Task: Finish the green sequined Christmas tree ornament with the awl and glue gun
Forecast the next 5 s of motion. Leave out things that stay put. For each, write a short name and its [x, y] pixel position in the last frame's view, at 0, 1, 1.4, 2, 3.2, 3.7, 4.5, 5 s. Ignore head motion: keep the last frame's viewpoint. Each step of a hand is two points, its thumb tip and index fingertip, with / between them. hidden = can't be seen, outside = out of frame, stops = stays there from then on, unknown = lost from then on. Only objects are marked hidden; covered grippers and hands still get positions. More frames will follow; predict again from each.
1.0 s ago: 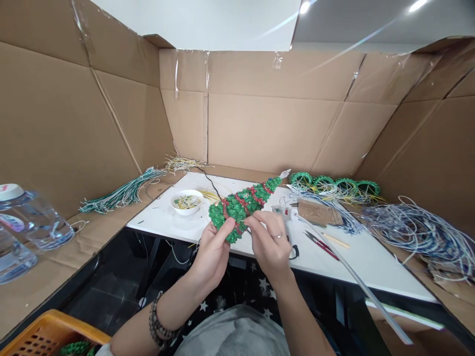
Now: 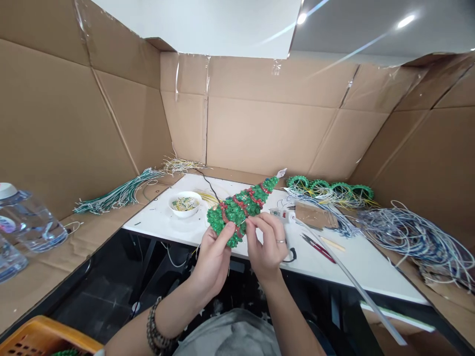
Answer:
green sequined Christmas tree ornament: [239, 208] [239, 210] [233, 205] [225, 204] stops
white hot glue gun: [287, 220] [287, 220] [286, 216] [257, 251] [256, 250] [257, 250] [256, 250] [286, 215]
left hand: [235, 221]/[235, 219] [226, 213]/[226, 203] [224, 210]/[221, 202] [221, 209]/[217, 201] [221, 211]/[218, 204] [220, 211]/[218, 203] stops
right hand: [251, 221]/[248, 219] [282, 236]/[288, 232] [277, 221]/[278, 219] [268, 252]/[260, 244] [269, 249]/[259, 245] [270, 249]/[259, 247] [268, 249]/[258, 249] [279, 218]/[282, 226]

